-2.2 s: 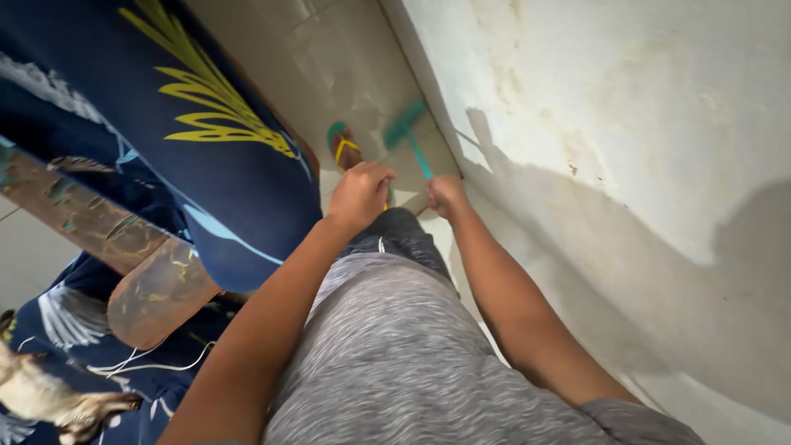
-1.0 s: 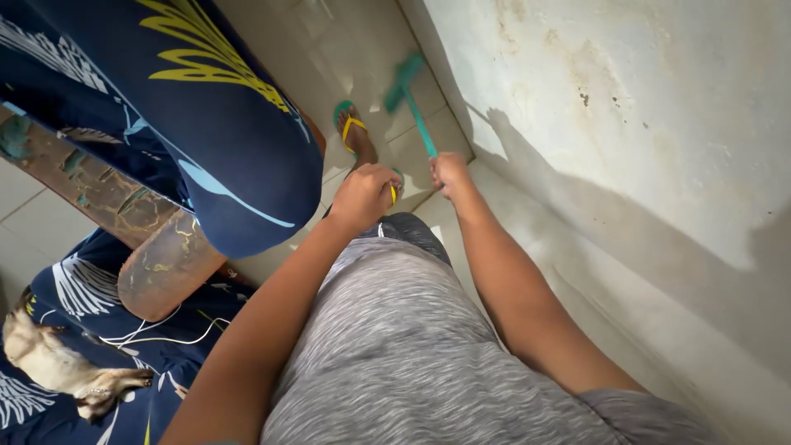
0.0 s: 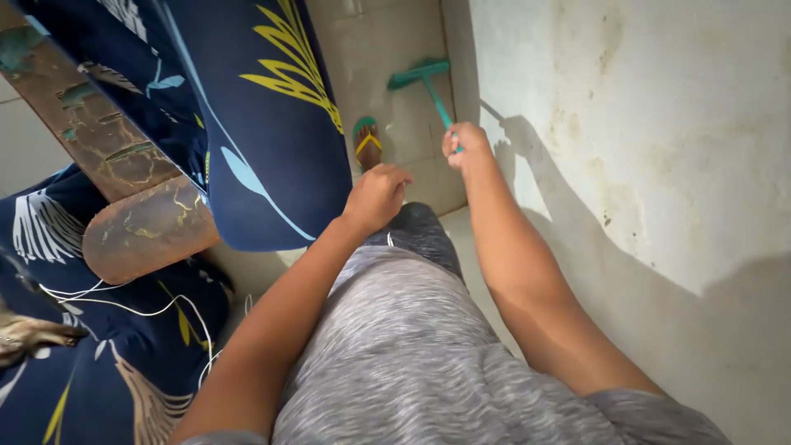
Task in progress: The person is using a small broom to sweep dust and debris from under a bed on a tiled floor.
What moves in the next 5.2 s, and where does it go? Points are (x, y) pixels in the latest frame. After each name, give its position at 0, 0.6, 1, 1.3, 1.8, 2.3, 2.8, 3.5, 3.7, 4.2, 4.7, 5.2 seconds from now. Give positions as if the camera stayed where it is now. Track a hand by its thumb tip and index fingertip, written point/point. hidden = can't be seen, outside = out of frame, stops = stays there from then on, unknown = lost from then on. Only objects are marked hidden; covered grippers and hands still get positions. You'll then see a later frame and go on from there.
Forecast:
small teal broom: (439, 105) (410, 139) (402, 190) (405, 231) (398, 154) (384, 196) (417, 87) (383, 152) (395, 100) (415, 129) (446, 125) (448, 142)
left hand: (401, 186)/(408, 183) (353, 196)/(357, 189) (331, 281)/(332, 274) (331, 313)/(329, 304) (335, 293)/(334, 284) (349, 282)/(348, 272) (353, 253)/(354, 245) (336, 227)/(340, 219) (337, 231)/(341, 222) (360, 215)/(363, 205) (365, 207)/(371, 197) (380, 166)/(386, 158)
right hand: (449, 131)/(452, 135) (457, 149)/(462, 151) (434, 174)/(440, 171) (430, 221)/(429, 216) (445, 133)/(444, 134) (415, 182)/(421, 181) (463, 81)/(470, 75) (427, 165)/(434, 168) (445, 127)/(447, 123) (466, 157)/(472, 158) (484, 166)/(486, 169) (479, 150)/(483, 153)

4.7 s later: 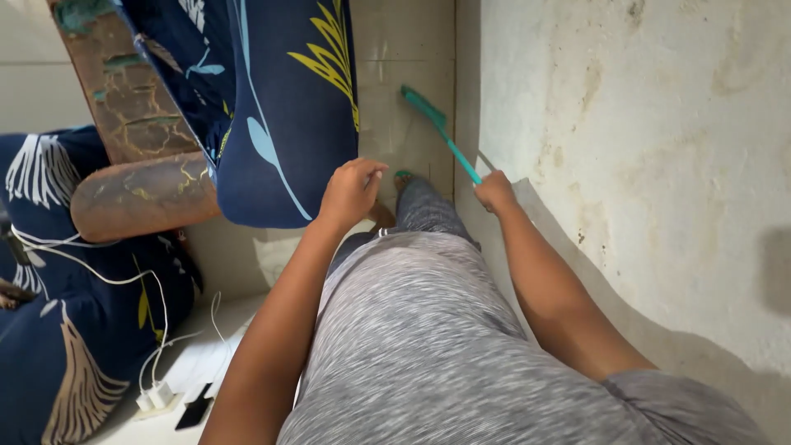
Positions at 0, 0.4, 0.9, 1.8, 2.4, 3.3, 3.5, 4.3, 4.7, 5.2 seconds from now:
small teal broom: (451, 146) (451, 163) (457, 5) (458, 13) (417, 40) (388, 14) outside (417, 12) outside (454, 51)
left hand: (378, 174)/(384, 168) (397, 144)/(403, 139) (387, 42)/(393, 39) (387, 5)/(393, 3) (391, 52)/(397, 50) (397, 15)/(400, 12) (394, 11)/(398, 8) (396, 23)/(402, 21) (389, 20)/(395, 15) (406, 24)/(411, 23)
right hand: (479, 187)/(481, 191) (476, 175)/(479, 178) (484, 21)/(486, 30) (487, 27)/(492, 35) (453, 66)/(455, 69) (433, 16)/(434, 20) outside (452, 30)/(452, 36) (456, 31)/(454, 20) (484, 72)/(483, 78)

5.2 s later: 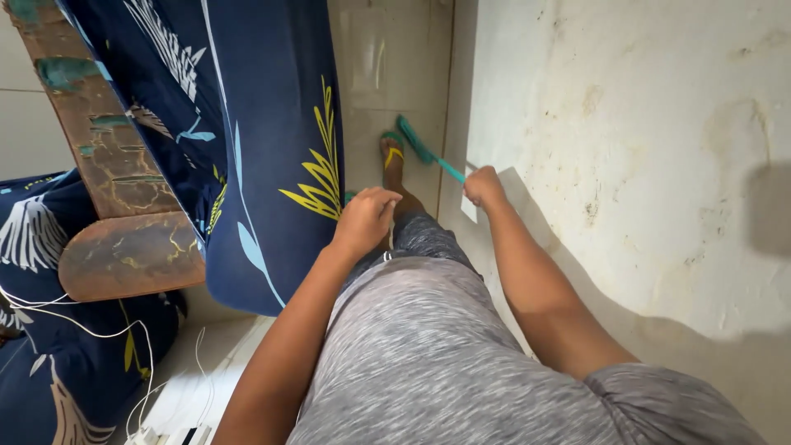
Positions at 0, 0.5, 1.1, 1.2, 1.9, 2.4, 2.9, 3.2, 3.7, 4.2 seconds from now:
small teal broom: (441, 162) (449, 55) (456, 95) (456, 87) outside outside outside outside outside outside
left hand: (392, 203)/(397, 199) (394, 167)/(398, 161) (426, 111)/(431, 109) (428, 97)/(433, 94) outside outside outside outside outside outside
right hand: (467, 185)/(466, 190) (476, 109)/(474, 112) (480, 108)/(483, 110) (480, 95)/(481, 99) outside (509, 24)/(511, 26) outside outside outside outside

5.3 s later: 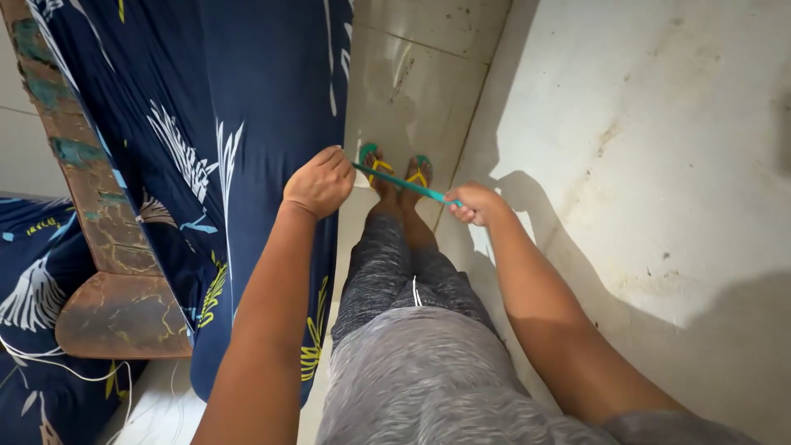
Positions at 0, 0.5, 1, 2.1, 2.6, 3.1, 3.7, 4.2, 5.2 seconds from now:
small teal broom: (403, 184) (400, 135) (399, 118) (399, 114) (446, 92) (412, 180) (465, 100) (407, 135) (424, 103)
right hand: (448, 198)/(446, 198) (453, 156)/(450, 156) (457, 152)/(453, 150) (449, 129)/(451, 133) (491, 133)/(493, 136) (467, 215)/(462, 216) (501, 155)/(505, 152) (457, 174)/(456, 175) (464, 149)/(460, 149)

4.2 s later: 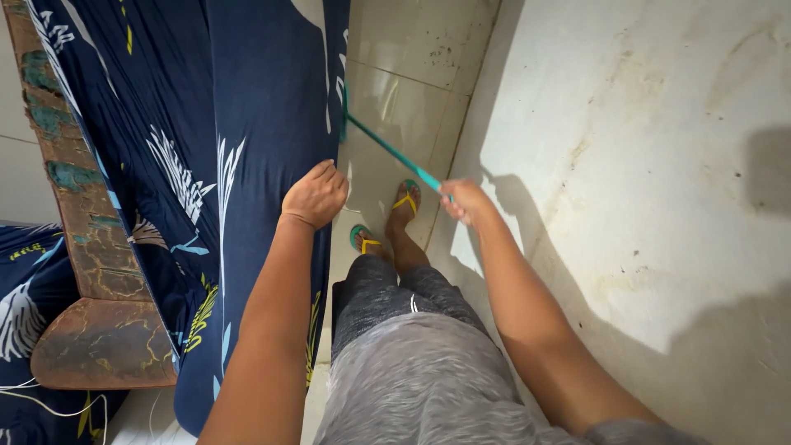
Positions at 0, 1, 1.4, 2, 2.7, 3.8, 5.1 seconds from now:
small teal broom: (393, 152) (409, 123) (406, 141) (443, 127) (443, 140) (474, 142) (494, 88)
left hand: (340, 188)/(336, 187) (340, 186)/(336, 186) (341, 187)/(337, 184) (340, 189)/(336, 189) (341, 189)/(338, 188) (342, 191)/(340, 186) (354, 188)/(354, 191)
right hand: (441, 188)/(441, 189) (446, 164)/(443, 164) (461, 201)/(457, 197) (471, 190)/(474, 184) (474, 196)/(476, 195) (496, 199)/(495, 197) (510, 155)/(512, 155)

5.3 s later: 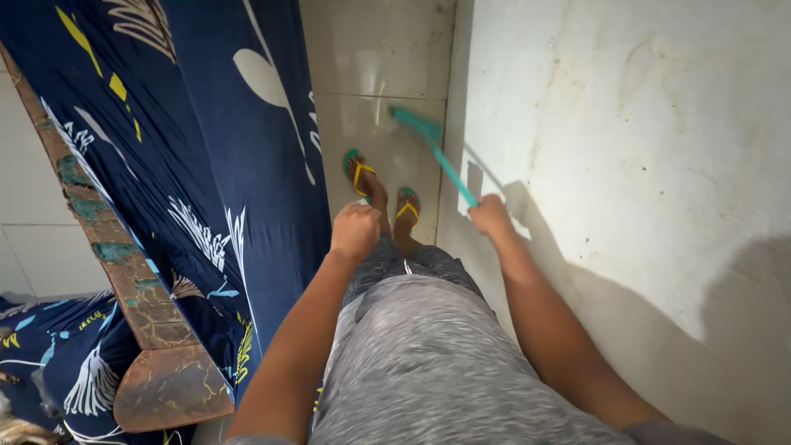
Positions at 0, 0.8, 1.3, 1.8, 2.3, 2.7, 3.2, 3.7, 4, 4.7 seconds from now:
small teal broom: (446, 166) (444, 144) (447, 218) (473, 223) (494, 278) (446, 264) (464, 220) (472, 216) (466, 236) (457, 265)
left hand: (375, 223)/(375, 221) (377, 212)/(377, 212) (407, 219)/(411, 216) (426, 277)/(434, 270) (406, 338)/(414, 329) (396, 342)/(403, 335) (394, 333)/(403, 324) (398, 332)/(407, 324) (402, 336)/(411, 328) (408, 337)/(417, 330)
right hand: (471, 207)/(477, 207) (474, 240)/(471, 247) (461, 275)/(458, 280) (468, 304)/(464, 314) (458, 350)/(451, 354) (431, 302)/(426, 313) (444, 281)/(436, 289) (451, 278)/(444, 286) (449, 298)/(443, 306) (462, 321)/(459, 330)

